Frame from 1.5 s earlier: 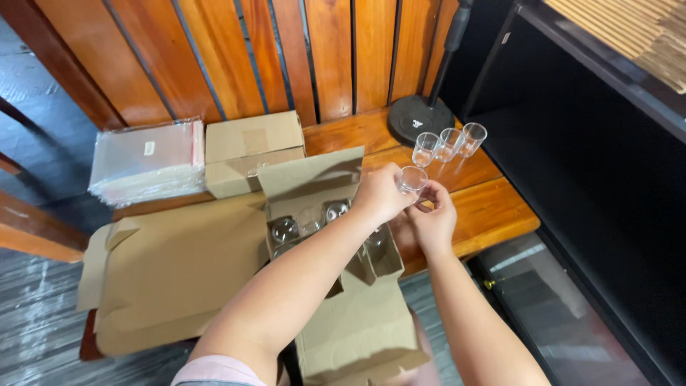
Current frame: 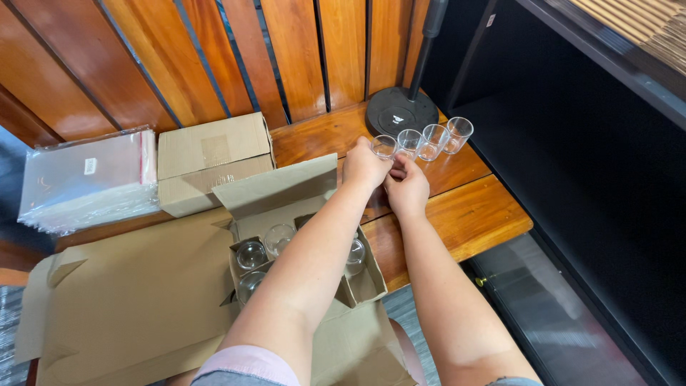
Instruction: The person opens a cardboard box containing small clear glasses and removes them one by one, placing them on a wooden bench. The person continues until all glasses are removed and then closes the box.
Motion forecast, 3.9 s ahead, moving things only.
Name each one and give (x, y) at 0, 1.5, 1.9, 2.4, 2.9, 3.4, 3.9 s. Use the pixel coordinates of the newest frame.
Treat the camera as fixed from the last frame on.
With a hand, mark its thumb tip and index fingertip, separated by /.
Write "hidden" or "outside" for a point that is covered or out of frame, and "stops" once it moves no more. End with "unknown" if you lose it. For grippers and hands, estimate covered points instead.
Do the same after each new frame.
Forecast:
left hand: (391, 162)/(373, 152) (343, 282)/(336, 257) (346, 276)/(333, 248) stops
right hand: (381, 171)/(396, 155) (361, 268)/(363, 243) (355, 273)/(360, 241) stops

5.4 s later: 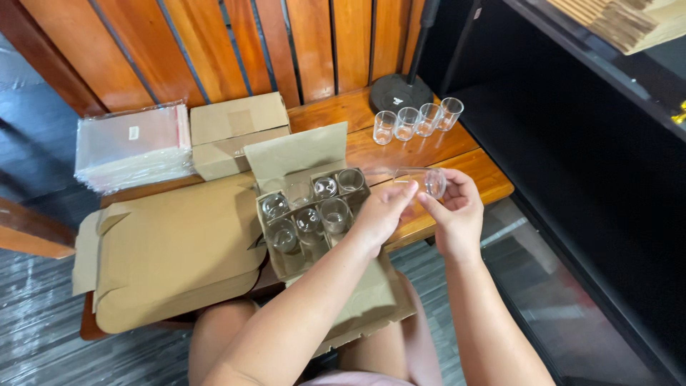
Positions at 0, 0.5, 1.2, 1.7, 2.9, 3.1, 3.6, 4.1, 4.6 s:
small clear glass: (422, 183) (450, 178) (459, 150) (461, 134) (461, 127) stops
left hand: (424, 178)/(420, 187) (453, 183)/(432, 180) (458, 161)/(448, 147) (467, 147)/(452, 134) (412, 136)/(404, 126) (350, 154)/(341, 143) (334, 224)/(327, 203) (330, 218)/(322, 198) (334, 219)/(322, 198)
right hand: (417, 195)/(444, 172) (438, 193)/(466, 171) (453, 161)/(475, 145) (457, 143)/(472, 127) (454, 157)/(461, 148) (404, 175)/(409, 162) (344, 228)/(344, 196) stops

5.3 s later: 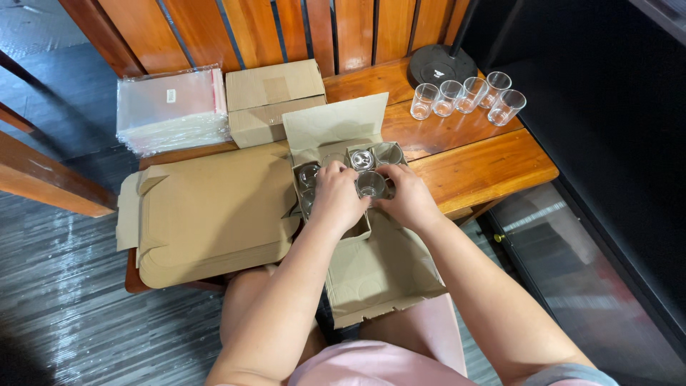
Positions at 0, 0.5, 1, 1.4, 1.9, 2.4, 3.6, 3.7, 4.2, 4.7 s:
small clear glass: (371, 186) (373, 180) (403, 166) (444, 155) (472, 137) (484, 114) stops
left hand: (366, 202)/(356, 180) (370, 199)/(362, 172) (407, 185)/(395, 150) (451, 169)/(440, 138) (478, 148)/(464, 130) (492, 133)/(476, 117) (498, 120)/(480, 107) (481, 109)/(467, 96) (340, 177)/(335, 160) (336, 206)/(331, 186)
right hand: (376, 207)/(377, 173) (374, 203)/(384, 169) (400, 188)/(419, 154) (437, 175)/(459, 146) (470, 148)/(492, 128) (478, 133)/(497, 111) (480, 127)/(495, 121) (483, 129)/(497, 127) (398, 164)/(403, 155) (353, 207)/(352, 179)

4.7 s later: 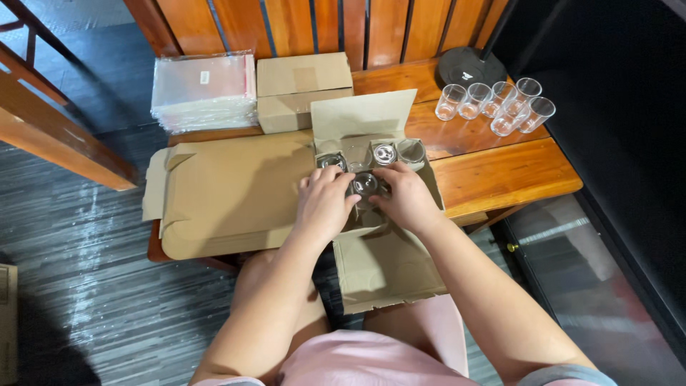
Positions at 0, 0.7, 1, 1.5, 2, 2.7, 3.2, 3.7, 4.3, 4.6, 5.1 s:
small clear glass: (364, 184) (366, 185) (366, 184) (370, 170) (406, 160) (444, 163) (481, 141) (491, 120) stops
left hand: (357, 199)/(353, 178) (358, 199)/(351, 179) (358, 200)/(352, 180) (352, 178)/(359, 160) (396, 160)/(408, 178) (456, 176)/(433, 153) (490, 152)/(480, 132) (488, 140)/(479, 125) (497, 134)/(480, 118) (498, 133)/(480, 118) (500, 132)/(475, 119)
right hand: (372, 202)/(374, 173) (366, 206)/(369, 173) (365, 206)/(368, 172) (364, 191)/(376, 159) (401, 178)/(429, 149) (438, 182)/(467, 158) (475, 152)/(501, 135) (484, 139)/(502, 122) (492, 130)/(504, 121) (492, 132)/(502, 123) (490, 135)/(502, 130)

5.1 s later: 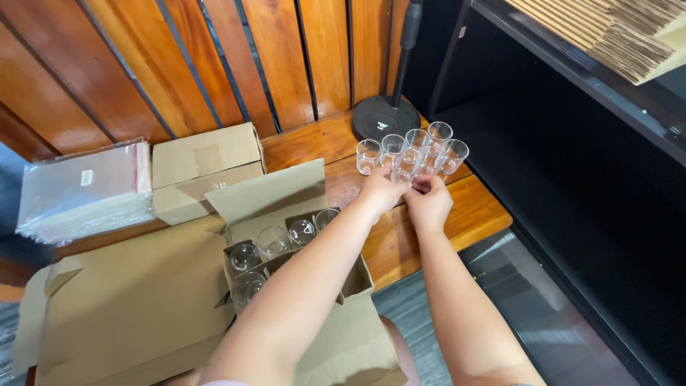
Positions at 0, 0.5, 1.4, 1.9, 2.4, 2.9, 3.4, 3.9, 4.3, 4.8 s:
small clear glass: (249, 288) (249, 288) (251, 291) (252, 289) (245, 290) (269, 272) (335, 238) (375, 199) (381, 175) (382, 171)
left hand: (414, 185)/(390, 171) (250, 249)/(243, 231) (234, 332)/(221, 293) (230, 329)/(220, 296) (228, 329)/(216, 293) (255, 317)/(237, 268) (329, 273)/(314, 227) (376, 220)/(370, 185) (379, 202)/(368, 177) (383, 190)/(369, 171)
right hand: (407, 186)/(418, 179) (394, 199)/(396, 194) (257, 319)/(252, 280) (260, 318)/(256, 281) (246, 322)/(250, 280) (258, 312)/(269, 264) (324, 270)/(341, 228) (367, 218)/(390, 190) (376, 199)/(391, 176) (377, 192)/(390, 174)

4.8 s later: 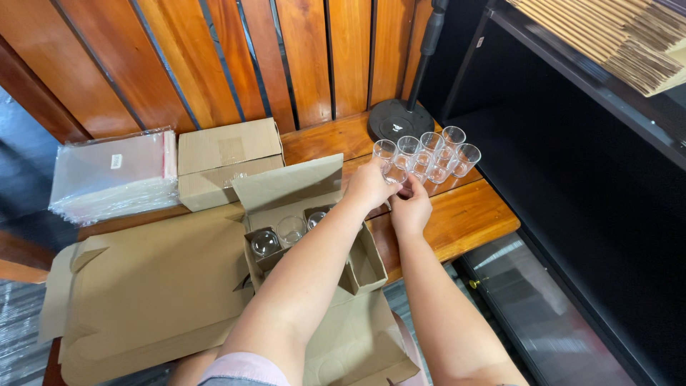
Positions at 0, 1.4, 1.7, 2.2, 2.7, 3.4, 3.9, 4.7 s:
cardboard box with dividers: (315, 267) (315, 267) (315, 267) (321, 263) (316, 265) (315, 253) stops
left hand: (400, 187)/(386, 169) (344, 197)/(337, 179) (263, 334)/(262, 318) outside/(287, 385) outside/(276, 363) (325, 310)/(300, 287) (312, 277)/(299, 276) (319, 280)/(313, 259)
right hand: (392, 190)/(406, 173) (399, 200)/(407, 195) (422, 308)/(418, 311) (425, 363)/(414, 348) (399, 329)/(417, 290) (371, 274)/(369, 258) (362, 259)/(362, 249) (340, 269)/(337, 260)

